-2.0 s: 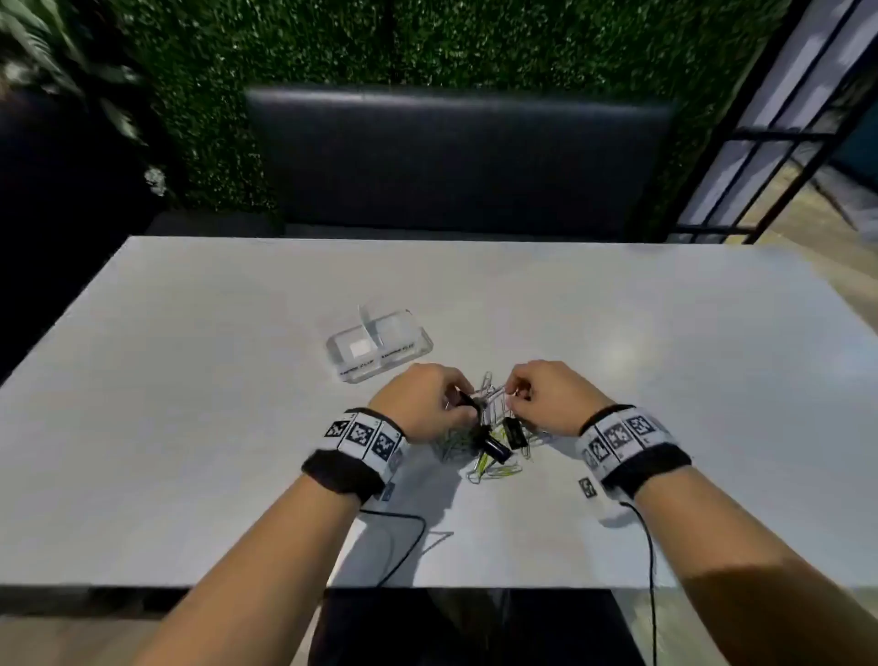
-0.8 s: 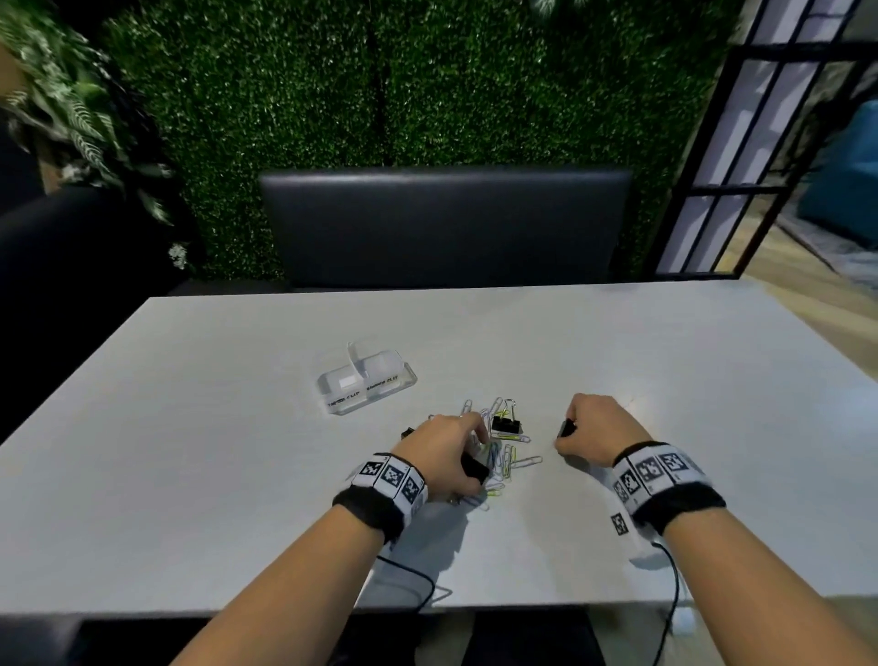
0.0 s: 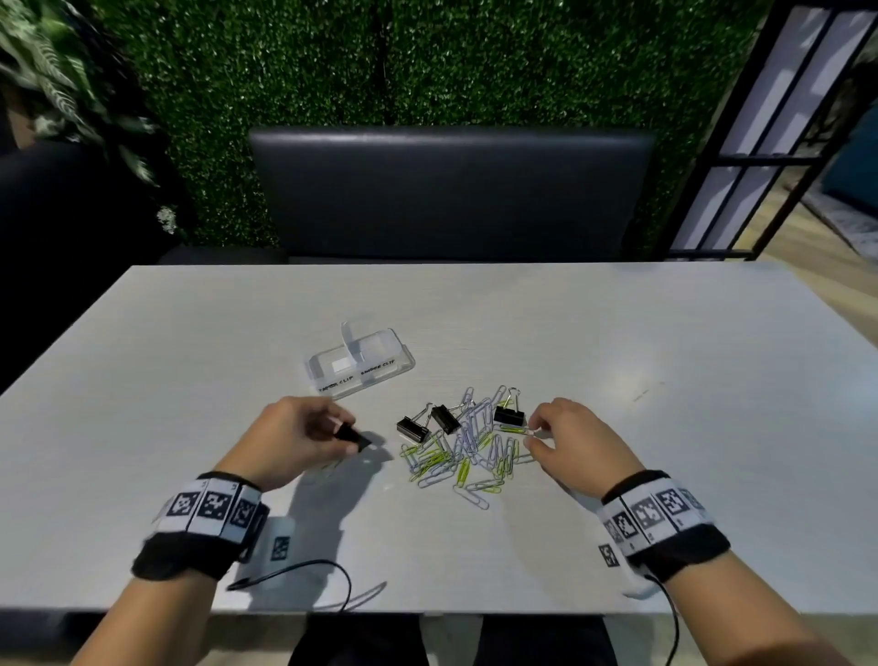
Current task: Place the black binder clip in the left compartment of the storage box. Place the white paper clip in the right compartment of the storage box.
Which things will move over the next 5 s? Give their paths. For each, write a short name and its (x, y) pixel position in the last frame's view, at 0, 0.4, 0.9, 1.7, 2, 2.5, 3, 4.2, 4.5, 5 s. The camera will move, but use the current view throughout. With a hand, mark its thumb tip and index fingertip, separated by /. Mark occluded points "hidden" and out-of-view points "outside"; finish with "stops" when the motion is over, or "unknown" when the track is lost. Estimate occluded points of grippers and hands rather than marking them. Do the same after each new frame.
black binder clip: (413, 428) (413, 428) (413, 428) (413, 428) (413, 428) (411, 430) (409, 432) (420, 394) stops
black binder clip: (444, 417) (444, 417) (444, 417) (444, 417) (444, 417) (444, 417) (444, 417) (485, 358) stops
bunch of white and green paper clips: (466, 450) (466, 450) (475, 429) (465, 436) (390, 385) (321, 350) (325, 365) stops
left hand: (355, 455)/(351, 432) (394, 455)/(386, 419) (477, 482)/(471, 454) (457, 424)/(449, 421) (404, 375)/(399, 373) (319, 324)/(315, 335) (419, 411)/(413, 393) (419, 403)/(411, 390) (445, 430)/(437, 440) (442, 507)/(442, 453)
right hand: (527, 435)/(530, 431) (516, 453)/(524, 465) (493, 484)/(493, 456) (508, 424)/(512, 426) (453, 383)/(456, 385) (331, 343)/(340, 344) (446, 376)/(446, 372) (508, 382)/(507, 380) (496, 434)/(461, 432) (486, 485)/(504, 443)

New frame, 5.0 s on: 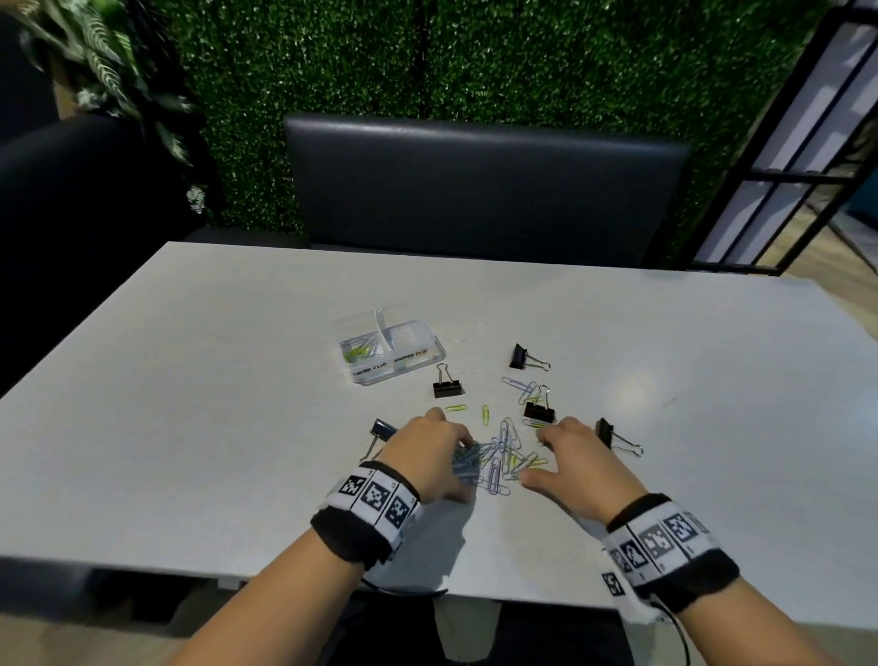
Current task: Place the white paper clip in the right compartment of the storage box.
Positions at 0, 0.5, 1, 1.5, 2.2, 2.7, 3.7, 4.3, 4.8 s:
left hand: (474, 495)/(473, 443) (469, 441)/(471, 436) (428, 368)/(422, 363) (369, 321)/(360, 327) (463, 425)/(464, 429) (487, 479)/(478, 433) (467, 430)/(479, 433) (361, 314)/(359, 315) (419, 343)/(421, 341)
right hand: (517, 477)/(534, 437) (536, 452)/(527, 461) (476, 364)/(476, 371) (384, 319)/(383, 324) (533, 425)/(493, 424) (512, 478)/(521, 436) (540, 429)/(528, 439) (388, 316)/(383, 324) (470, 320)/(461, 326)

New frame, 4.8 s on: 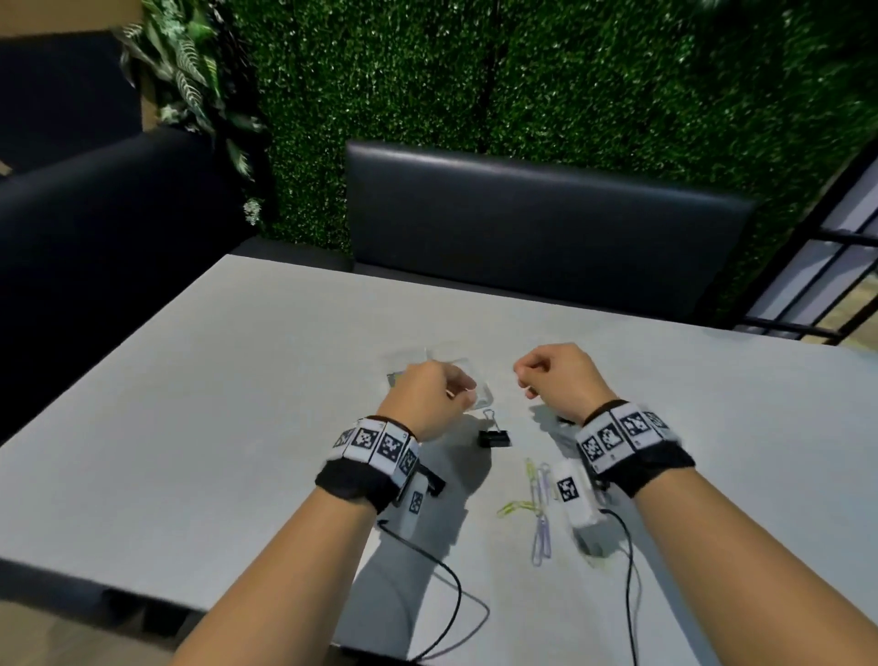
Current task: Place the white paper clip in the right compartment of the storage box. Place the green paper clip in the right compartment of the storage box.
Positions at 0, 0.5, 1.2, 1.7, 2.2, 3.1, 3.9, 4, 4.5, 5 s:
black binder clip: hidden (590, 470) (626, 450) (633, 456) stops
bunch of white and green paper clips: (535, 505) (535, 505) (535, 505) (535, 505) (557, 502) hidden (554, 501) stops
left hand: (475, 392)/(476, 389) (564, 454)/(571, 445) (515, 482)/(541, 471) (524, 512)/(535, 482) (537, 514)/(540, 490) (436, 367)/(428, 371) (457, 375)/(462, 374) (512, 433)/(516, 431) (514, 543)/(526, 481) (558, 563)/(538, 486)
right hand: (528, 371)/(519, 378) (590, 487)/(591, 466) (638, 450)/(620, 444) (605, 501)/(584, 482) (579, 517)/(582, 505) (474, 396)/(480, 395) (563, 398)/(556, 404) (601, 441)/(587, 444) (598, 560)/(582, 492) (575, 543)/(574, 476)

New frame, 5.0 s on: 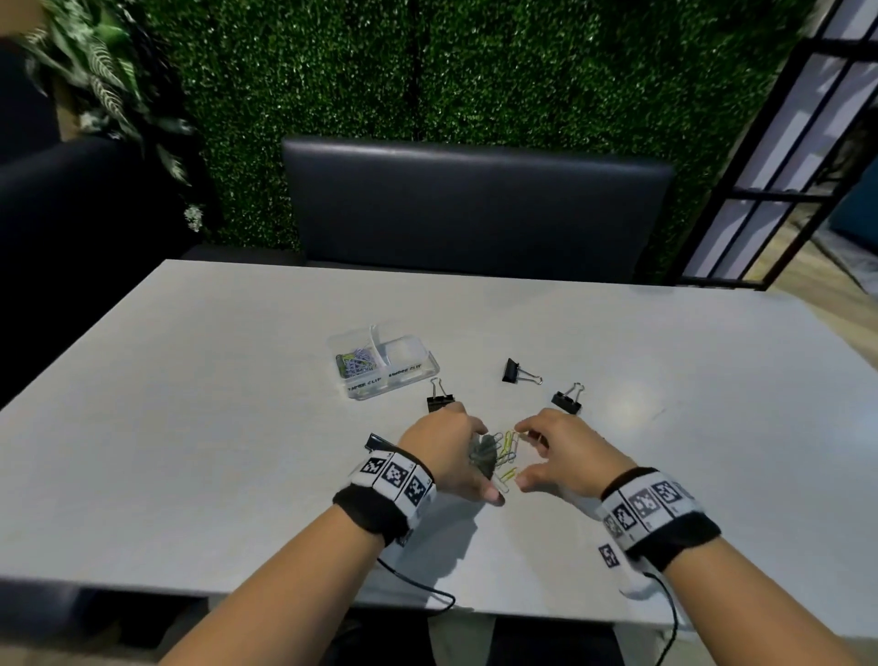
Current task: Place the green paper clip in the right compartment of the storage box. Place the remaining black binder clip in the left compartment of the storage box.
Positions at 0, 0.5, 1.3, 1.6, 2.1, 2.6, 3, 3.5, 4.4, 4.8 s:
bunch of white and green paper clips: (501, 455) (498, 448) (426, 375) (354, 336) (354, 361) stops
left hand: (500, 500)/(482, 438) (479, 455)/(480, 443) (407, 380)/(401, 386) (344, 337)/(338, 344) (329, 329)/(337, 341) (460, 447)/(466, 446) (458, 468)/(461, 449) (457, 455)/(446, 463) (346, 363)/(346, 374) (404, 473)/(393, 427)
right hand: (516, 482)/(514, 425) (511, 452)/(516, 449) (438, 372)/(444, 377) (384, 341)/(388, 350) (398, 341)/(397, 350) (528, 449)/(493, 440) (503, 459)/(510, 443) (514, 452)/(513, 460) (386, 335)/(368, 340) (429, 392)/(444, 378)

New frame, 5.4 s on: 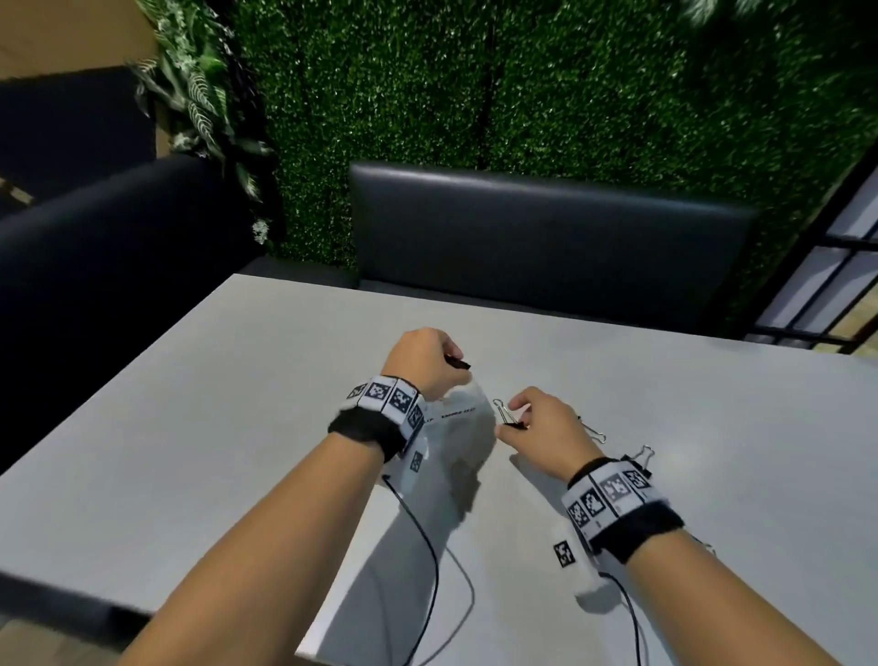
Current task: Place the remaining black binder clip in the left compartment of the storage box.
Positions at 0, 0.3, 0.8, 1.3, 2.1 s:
black binder clip: hidden hidden hidden (684, 527) (614, 445)
black binder clip: (457, 363) (439, 390) (439, 390) (439, 390) hidden
black binder clip: (513, 423) (464, 369) (455, 393) (455, 393) hidden
black binder clip: (575, 425) (576, 425) (576, 425) (590, 441) (491, 361)
left hand: (466, 373)/(460, 362) (435, 350)/(431, 348) (580, 435)/(584, 419) (580, 442)/(600, 439) (510, 370)/(499, 363)
right hand: (498, 424)/(510, 409) (451, 371)/(463, 350) (614, 459)/(620, 451) (674, 543)/(674, 523) (597, 456)/(610, 445)

